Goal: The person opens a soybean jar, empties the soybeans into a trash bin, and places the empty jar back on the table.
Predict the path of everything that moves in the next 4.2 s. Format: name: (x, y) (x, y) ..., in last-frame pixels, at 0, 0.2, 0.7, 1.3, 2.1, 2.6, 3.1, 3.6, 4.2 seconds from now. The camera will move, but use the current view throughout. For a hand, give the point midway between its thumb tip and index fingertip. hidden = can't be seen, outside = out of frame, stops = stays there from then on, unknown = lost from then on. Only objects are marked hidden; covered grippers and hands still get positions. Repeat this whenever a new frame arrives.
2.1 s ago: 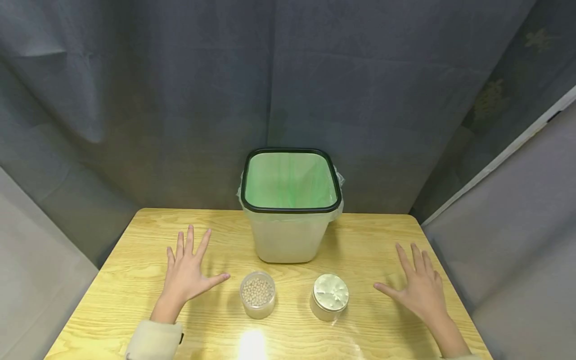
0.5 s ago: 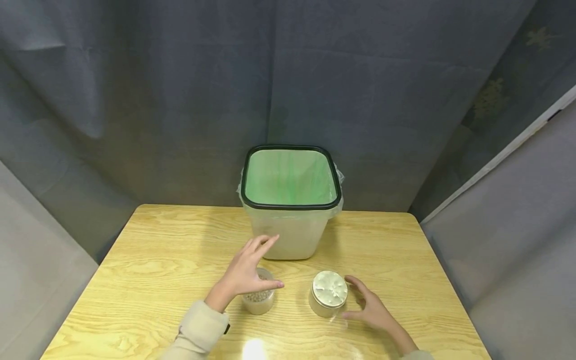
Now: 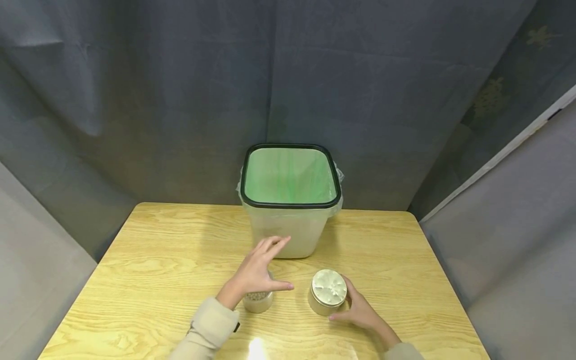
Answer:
clear soybean jar: (328, 298) (327, 298) (327, 297) (339, 284) (339, 285) (336, 284) (334, 282) (331, 278) (335, 285)
gold metal jar lid: (328, 287) (328, 287) (327, 286) (332, 278) (327, 280) (324, 278) (322, 277) (321, 272) (321, 281)
left hand: (299, 259) (304, 261) (314, 268) (325, 268) (343, 274) (340, 269) (337, 267) (335, 257) (332, 280)
right hand: (339, 291) (336, 290) (334, 288) (343, 279) (336, 279) (334, 277) (331, 276) (331, 271) (334, 280)

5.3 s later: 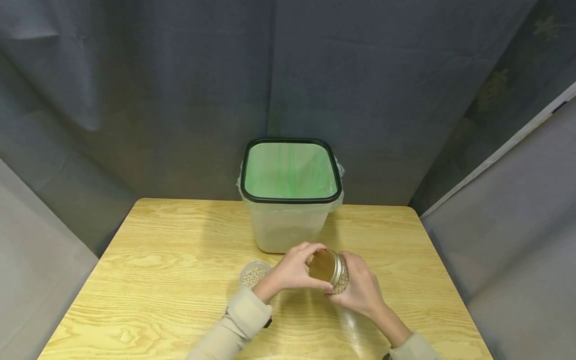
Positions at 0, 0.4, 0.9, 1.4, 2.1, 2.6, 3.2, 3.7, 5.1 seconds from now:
clear soybean jar: (339, 276) (339, 276) (339, 276) (342, 279) (340, 277) (343, 279) (341, 281) (339, 275) (350, 270)
gold metal jar lid: (325, 269) (325, 270) (324, 269) (327, 273) (325, 269) (328, 273) (324, 275) (322, 267) (319, 258)
right hand: (339, 271) (339, 271) (338, 271) (341, 273) (340, 271) (342, 273) (339, 275) (338, 269) (354, 268)

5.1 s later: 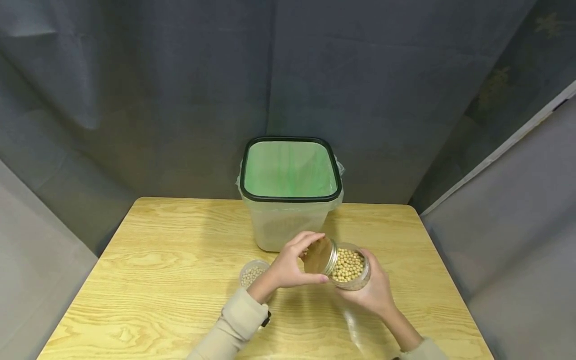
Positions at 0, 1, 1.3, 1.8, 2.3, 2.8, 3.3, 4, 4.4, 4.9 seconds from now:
clear soybean jar: (350, 269) (368, 267) (373, 266) (375, 267) (379, 265) stops
gold metal jar lid: (320, 257) (314, 262) (315, 267) (315, 273) (316, 279) (316, 283) stops
left hand: (334, 254) (326, 258) (327, 262) (324, 268) (324, 274) (324, 276) (327, 266) (332, 255) (331, 247) (322, 239)
right hand: (354, 267) (371, 265) (376, 263) (378, 263) (382, 262) (382, 262) (383, 261) stops

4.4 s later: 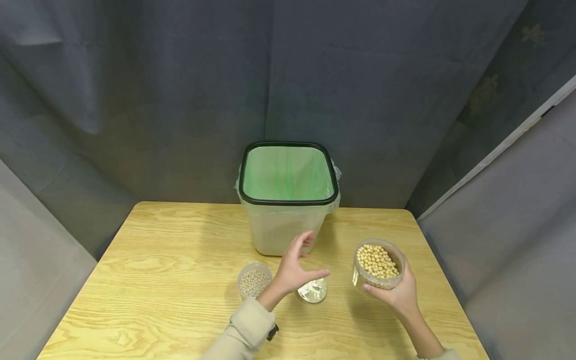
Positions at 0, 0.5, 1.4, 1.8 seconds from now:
left hand: (328, 249) (319, 241) (288, 206) (272, 190)

